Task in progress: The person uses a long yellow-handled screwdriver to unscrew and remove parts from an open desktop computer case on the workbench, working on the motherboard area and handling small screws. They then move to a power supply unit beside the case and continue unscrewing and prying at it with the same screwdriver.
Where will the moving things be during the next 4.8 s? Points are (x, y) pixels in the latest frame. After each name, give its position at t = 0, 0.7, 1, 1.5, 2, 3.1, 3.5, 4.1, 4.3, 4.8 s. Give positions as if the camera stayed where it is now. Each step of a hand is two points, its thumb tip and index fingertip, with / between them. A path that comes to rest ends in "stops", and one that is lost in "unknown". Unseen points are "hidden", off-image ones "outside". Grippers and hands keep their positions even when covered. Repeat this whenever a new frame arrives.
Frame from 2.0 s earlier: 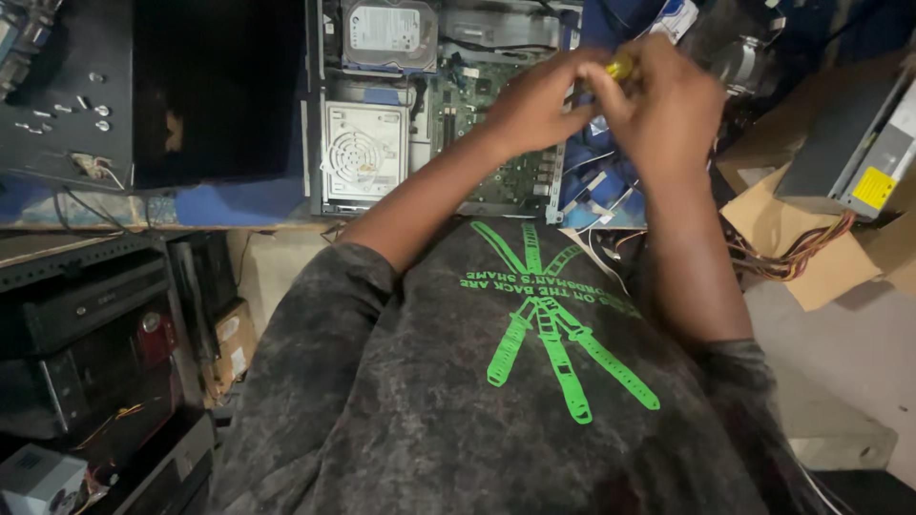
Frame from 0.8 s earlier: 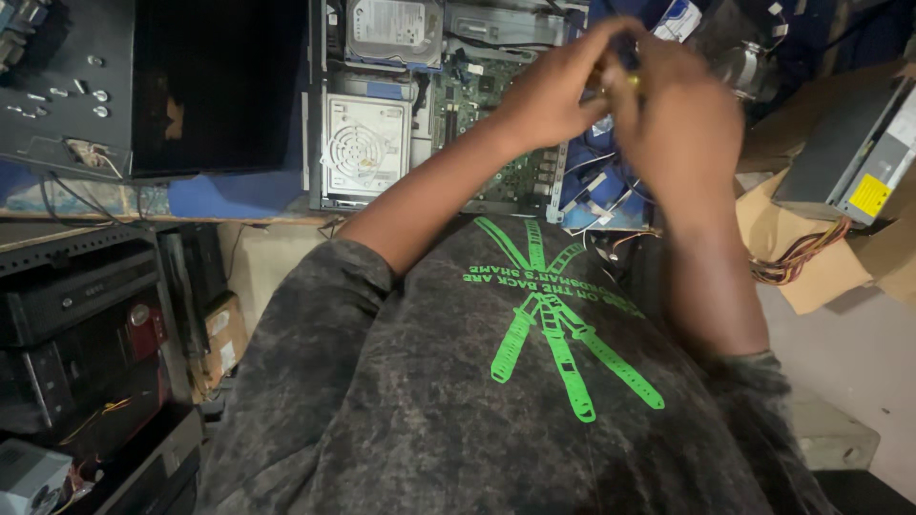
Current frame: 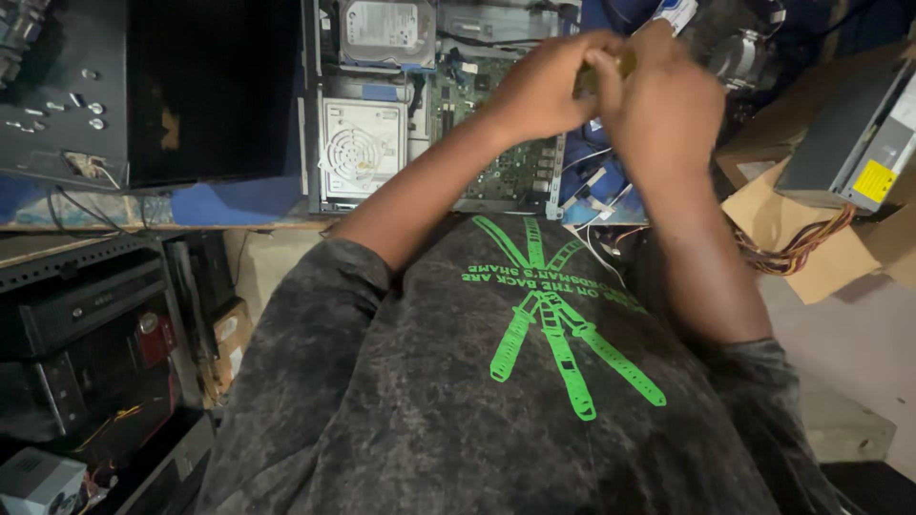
long yellow-handled screwdriver: (607, 72) (602, 57) (600, 52) (589, 61) (646, 48) (632, 240) (590, 252) (587, 243) (585, 241) (566, 240)
small silver screw: hidden hidden hidden hidden (21, 91) hidden hidden (401, 166) (399, 166) (396, 156)
left hand: (606, 95)/(624, 57) (594, 70)/(610, 17) (593, 65)/(595, 9) (392, 159)/(385, 127) (24, 100)/(3, 80) (120, 96)/(126, 100) (383, 174)/(395, 162) (382, 168)/(394, 161) (381, 169)/(394, 160) (383, 158)/(393, 154)
right hand: (599, 59)/(640, 58) (593, 60)/(615, 47) (596, 64)/(612, 42) (596, 55)/(613, 30) (683, 49)/(692, 28) (697, 284)/(711, 253) (713, 334)/(691, 295) (716, 316)/(708, 287) (712, 306)/(707, 283) (677, 295)/(690, 277)

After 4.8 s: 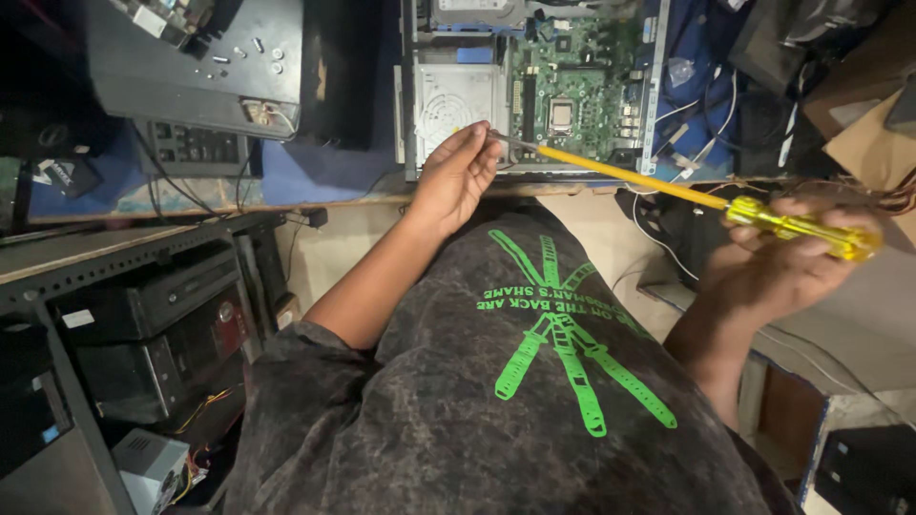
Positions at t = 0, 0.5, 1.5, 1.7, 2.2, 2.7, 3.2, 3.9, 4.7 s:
long yellow-handled screwdriver: (684, 193) (698, 170) (677, 53) (652, 20) (631, 17) (628, 21) (620, 28) hidden hidden
small silver screw: (490, 130) (521, 96) hidden hidden hidden hidden hidden hidden hidden
left hand: (477, 132)/(485, 128) (510, 99)/(522, 103) (571, 87)/(580, 55) (579, 67)/(581, 51) (566, 65)/(566, 57) (568, 66)/(569, 54) (563, 72)/(562, 60) (572, 64)/(575, 32) (594, 27)/outside
right hand: (825, 232)/(832, 216) (802, 225)/(817, 206) (669, 64)/(689, 34) (635, 32)/(641, 9) (610, 32)/(622, 5) (608, 37)/(622, 11) (597, 48)/(618, 22) (615, 26)/outside (636, 20)/outside

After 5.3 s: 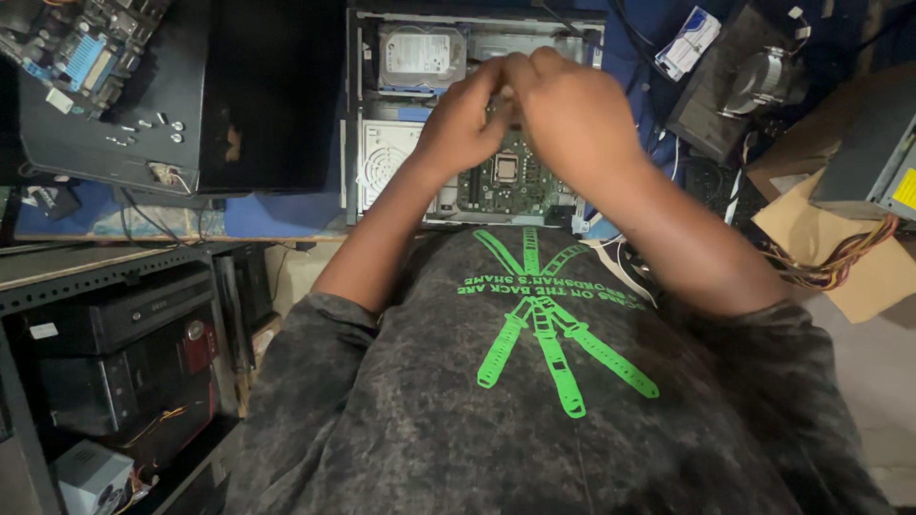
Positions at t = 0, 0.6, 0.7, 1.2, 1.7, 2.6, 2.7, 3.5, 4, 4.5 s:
long yellow-handled screwdriver: hidden hidden hidden (520, 71) (575, 113) (592, 224) (596, 232) (583, 234) (565, 233) (551, 234)
left hand: (512, 108)/(517, 58) (502, 94)/(517, 65) (508, 84)/(513, 66) (441, 127)/(438, 99) (189, 191)/(171, 177) (193, 140)/(189, 149) (233, 169)/(226, 175) (378, 174)/(385, 171) (372, 178)/(380, 176) (369, 177)/(372, 170)
right hand: (519, 107)/(517, 74) (499, 72)/(531, 58) (497, 62)/(527, 48) (503, 80)/(514, 61) (608, 105)/(614, 99) (644, 246)/(655, 236) (656, 259)/(673, 248) (714, 293)/(733, 274) (694, 290)/(713, 272) (660, 285)/(685, 274)

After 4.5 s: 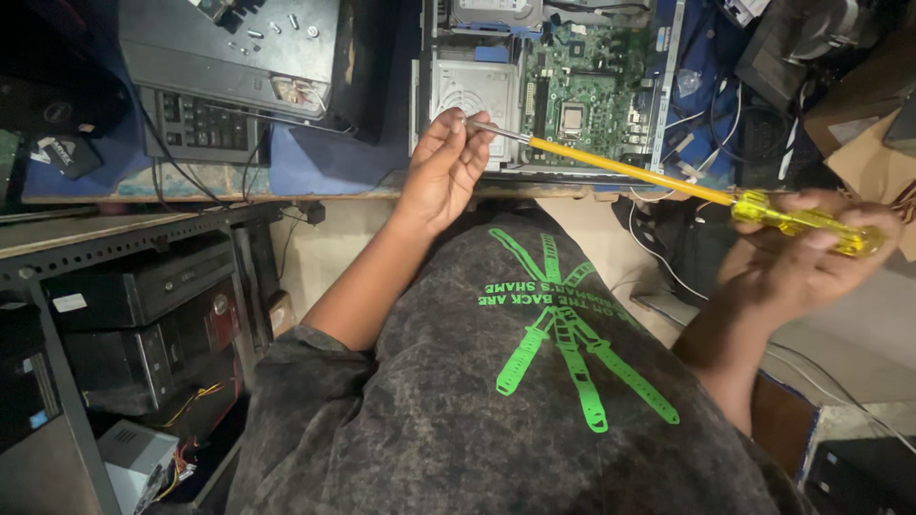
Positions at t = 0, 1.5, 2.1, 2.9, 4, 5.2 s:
long yellow-handled screwdriver: (676, 185) (761, 119) outside outside outside outside
small silver screw: (467, 120) (554, 66) hidden hidden hidden hidden
left hand: (457, 127)/(461, 119) (562, 83)/(575, 76) (505, 130)/(495, 113) stops
right hand: (821, 230)/(841, 220) (883, 160)/(912, 160) outside outside outside outside

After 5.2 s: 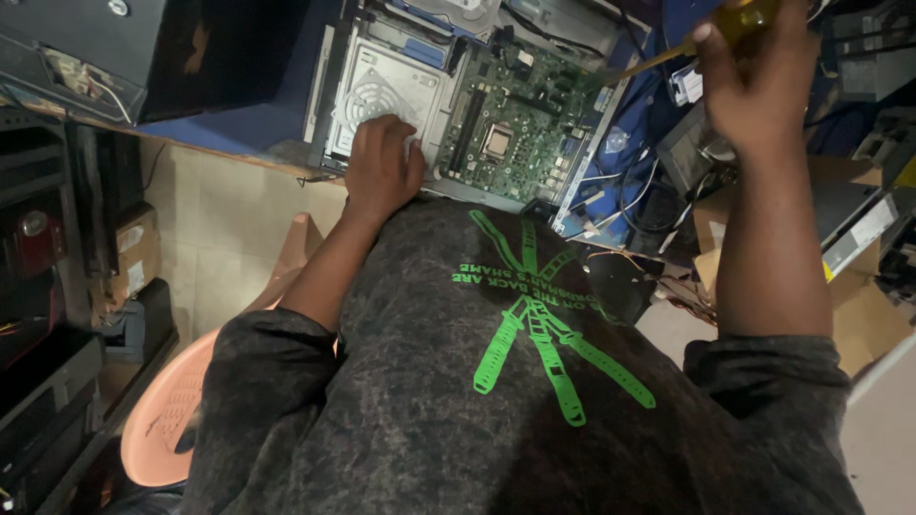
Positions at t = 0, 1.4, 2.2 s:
right hand: (711, 40)/outside (718, 34)/outside (711, 48)/(747, 14)

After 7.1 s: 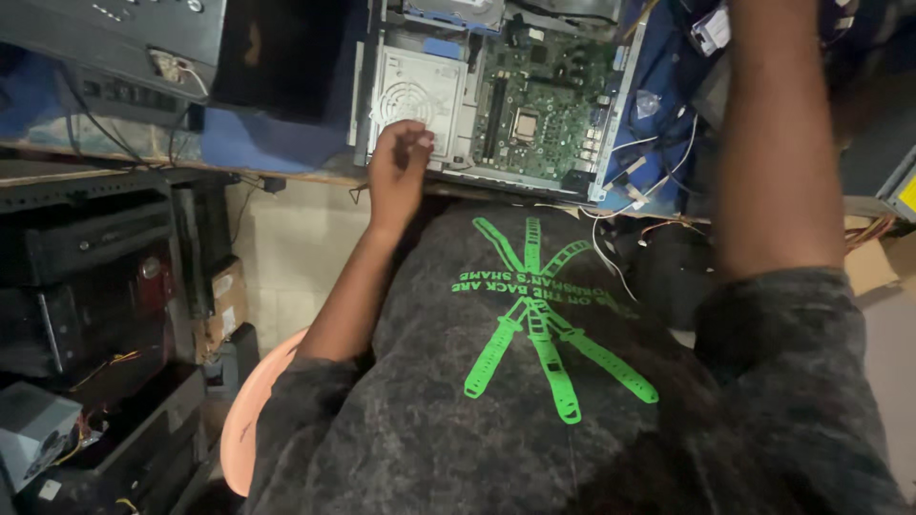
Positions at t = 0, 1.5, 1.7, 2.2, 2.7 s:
long yellow-handled screwdriver: hidden (592, 155) (589, 161) (531, 186) (459, 221)
small silver screw: hidden (178, 4) (178, 2) (267, 83) (337, 146)
left hand: (427, 140)/(422, 128) (164, 19)/(159, 1) (166, 18)/(166, 3) (233, 54)/(223, 53) (324, 126)/(322, 123)
right hand: outside (568, 273)/(565, 240) (554, 265)/(558, 231) (542, 254)/(554, 233) (516, 273)/(527, 256)

